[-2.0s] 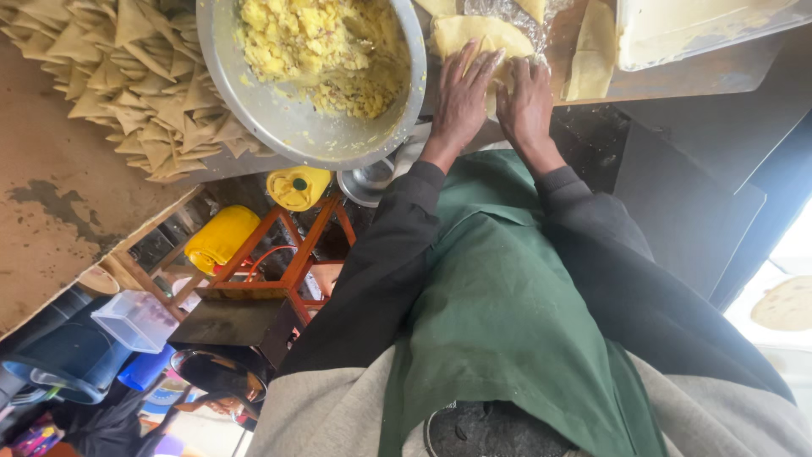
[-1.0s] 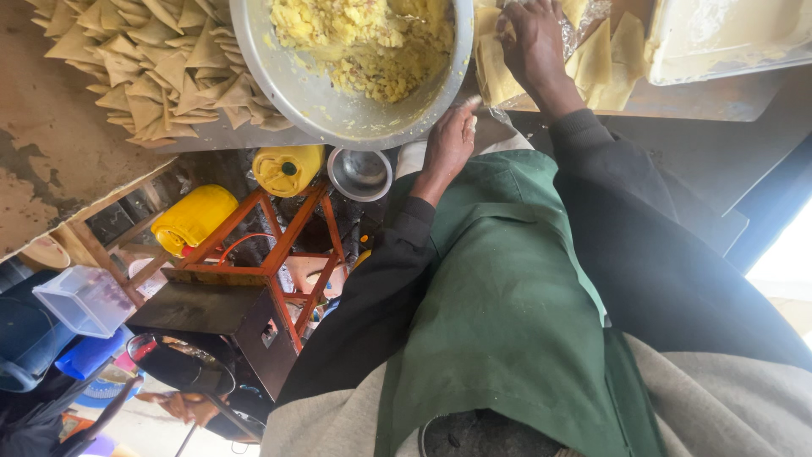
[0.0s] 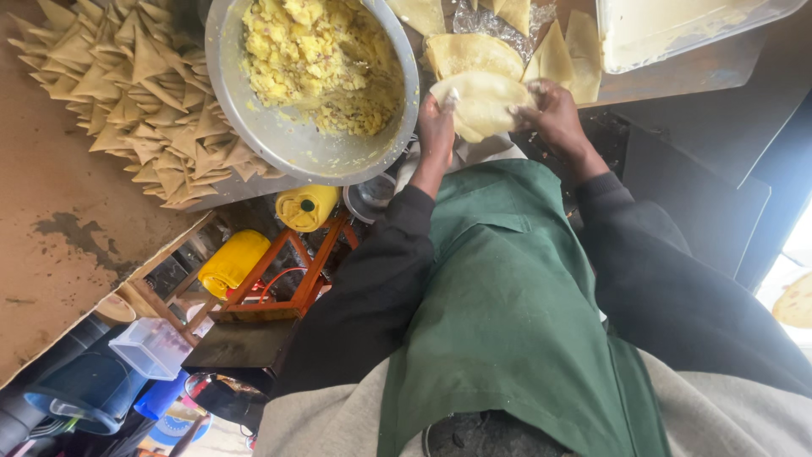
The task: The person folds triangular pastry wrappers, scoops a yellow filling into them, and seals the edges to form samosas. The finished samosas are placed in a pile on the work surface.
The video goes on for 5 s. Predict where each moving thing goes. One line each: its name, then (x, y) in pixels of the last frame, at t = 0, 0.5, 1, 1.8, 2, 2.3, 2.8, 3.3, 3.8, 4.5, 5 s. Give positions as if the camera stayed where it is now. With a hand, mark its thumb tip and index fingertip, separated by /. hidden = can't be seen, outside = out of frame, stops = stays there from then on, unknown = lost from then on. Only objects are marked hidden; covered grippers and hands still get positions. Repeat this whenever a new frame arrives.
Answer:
triangular pastry wrapper: (482, 104) (488, 77) (494, 73) (489, 73) (487, 77) (495, 76) (495, 75) (490, 79) (498, 76) (495, 74) (570, 65)
left hand: (456, 97)/(456, 88) (472, 106)/(483, 86) (482, 114)/(477, 88) (466, 106)/(472, 92) (465, 108)/(471, 96) (460, 110)/(470, 102) (459, 106)/(467, 110) (461, 110)/(463, 113) (477, 80)/(484, 57) (469, 52)/(471, 37) (471, 120)/(462, 89)
right hand: (516, 109)/(522, 90) (510, 92)/(494, 65) (567, 25)/(569, 23) (517, 97)/(502, 74) (500, 95)/(491, 55) (501, 117)/(488, 92) (497, 135)/(486, 116) (499, 102)/(491, 65) (519, 84)/(533, 76) (493, 114)/(501, 92) (565, 88)/(583, 71)

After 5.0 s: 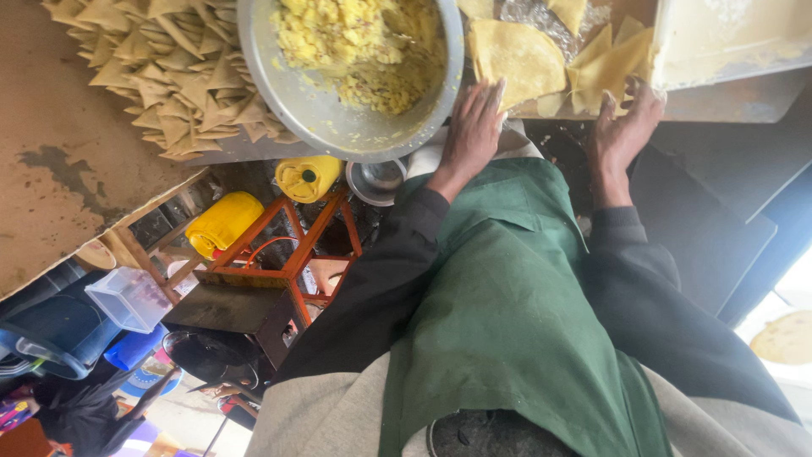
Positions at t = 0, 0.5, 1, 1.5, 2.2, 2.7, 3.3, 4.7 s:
samosa pastry wrapper: (518, 61) (495, 78) (496, 72) (497, 64) (528, 70) (550, 107) (510, 84) (525, 78)
left hand: (501, 114)/(499, 81) (480, 123)/(477, 99) (482, 124)/(479, 107) (484, 115)/(480, 92) (518, 110)/(525, 83) (535, 148)/(544, 132) (476, 85)/(475, 66) (492, 111)/(503, 102)
right hand: (602, 97)/(624, 82) (499, 38)/(491, 22) (507, 36)/(499, 30) (510, 62)/(510, 59) (538, 111)/(543, 85) (572, 130)/(569, 112) (547, 82)/(554, 61) (722, 19)/outside

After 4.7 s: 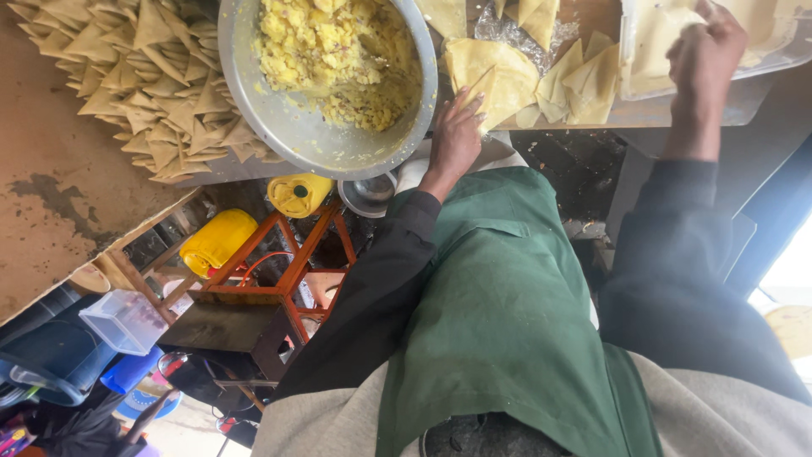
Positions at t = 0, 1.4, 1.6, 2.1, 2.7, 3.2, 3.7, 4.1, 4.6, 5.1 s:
left hand: (473, 125)/(484, 115) (467, 114)/(468, 118) (466, 114)/(474, 99) (466, 114)/(467, 119) (475, 101)/(489, 73) (489, 105)/(493, 73) (475, 104)/(491, 75) (481, 100)/(490, 78) (487, 72)/(488, 73) (474, 86)/(475, 71)
right hand: (688, 29)/outside (496, 147)/(492, 123) (497, 122)/(498, 82) (512, 116)/(515, 77) (536, 103)/(543, 85) (528, 103)/(542, 85) (544, 103)/(551, 94) (534, 101)/(539, 96) (501, 133)/(493, 99) (498, 115)/(509, 101)

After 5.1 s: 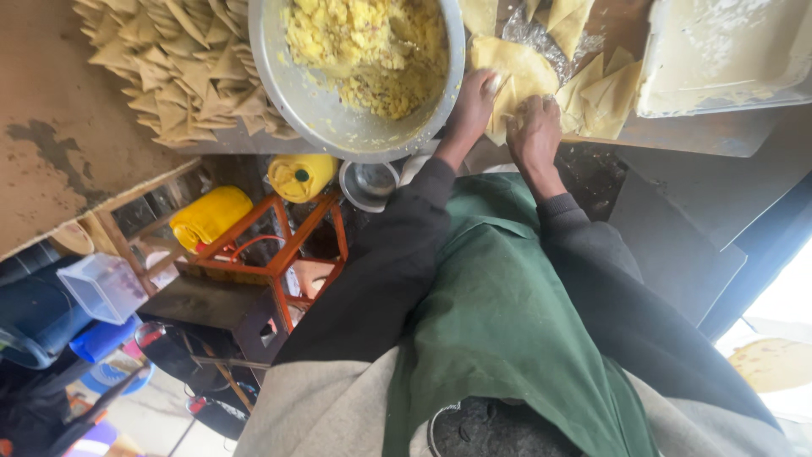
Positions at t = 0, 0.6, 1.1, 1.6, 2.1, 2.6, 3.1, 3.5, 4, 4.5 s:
samosa pastry wrapper: (513, 91) (510, 102) (500, 152) (465, 109) (386, 144) (295, 203) (264, 206) (247, 195) (252, 209) (259, 218)
metal spoon: hidden hidden hidden hidden hidden hidden (418, 80) (411, 55) (401, 60) (403, 76)
left hand: (494, 86)/(496, 71) (500, 97)/(503, 69) (505, 120)/(513, 104) (431, 94)/(454, 73) (369, 164)/(358, 132) (321, 200)/(306, 194) (282, 190)/(257, 190) (268, 189)/(244, 184) (273, 199)/(252, 199) (273, 210)/(254, 208)
right hand: (513, 117)/(526, 104) (515, 127)/(521, 90) (504, 138)/(504, 130) (476, 119)/(470, 98) (391, 138)/(390, 111) (341, 124)/(321, 106) (427, 80)/(425, 74) (426, 66)/(404, 42) (424, 67)/(400, 51) (410, 82)/(399, 67)

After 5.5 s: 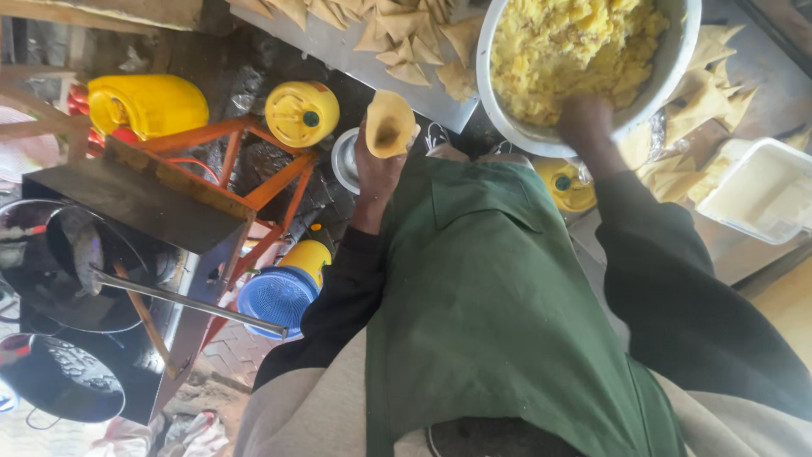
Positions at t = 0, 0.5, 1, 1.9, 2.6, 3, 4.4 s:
samosa pastry wrapper: (388, 126) (377, 120) (373, 112) (375, 102) (486, 91) (540, 63) (530, 51)
metal spoon: (564, 79) (562, 75) (555, 96) (533, 100) (565, 103) (559, 106) (550, 98)
left hand: (410, 136)/(386, 110) (410, 130)/(387, 113) (410, 121)/(389, 108) (411, 116)/(383, 98) (497, 111)/(490, 78) (538, 83)/(542, 48) (529, 76)/(537, 42)
right hand: (567, 113)/(556, 105) (560, 98)/(547, 81) (559, 108)/(555, 108) (544, 113)/(531, 96) (585, 137)/(572, 108) (570, 161)/(566, 118) (570, 147)/(563, 106)

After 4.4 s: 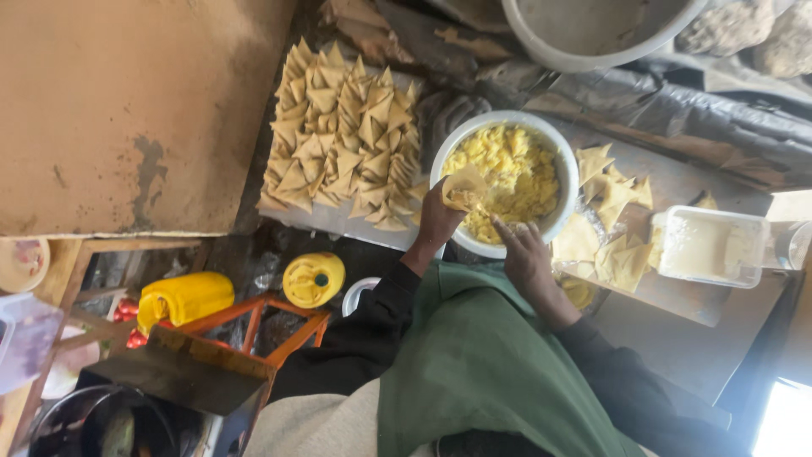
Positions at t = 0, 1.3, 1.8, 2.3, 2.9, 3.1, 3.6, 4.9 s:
samosa pastry wrapper: (464, 190) (487, 126) (490, 138) (474, 171) (518, 193) (530, 212) (521, 220) (527, 224)
left hand: (470, 205)/(467, 185) (488, 153)/(486, 120) (488, 158)/(483, 131) (479, 165)/(490, 158) (517, 192)/(520, 177) (536, 210)/(536, 193) (522, 221)/(517, 211) (523, 227)/(536, 214)
right hand: (515, 242)/(495, 216) (473, 153)/(477, 131) (473, 145)/(464, 129) (479, 137)/(474, 107) (546, 198)/(544, 187) (552, 212)/(554, 208) (689, 229)/(696, 216) (568, 262)/(553, 218)

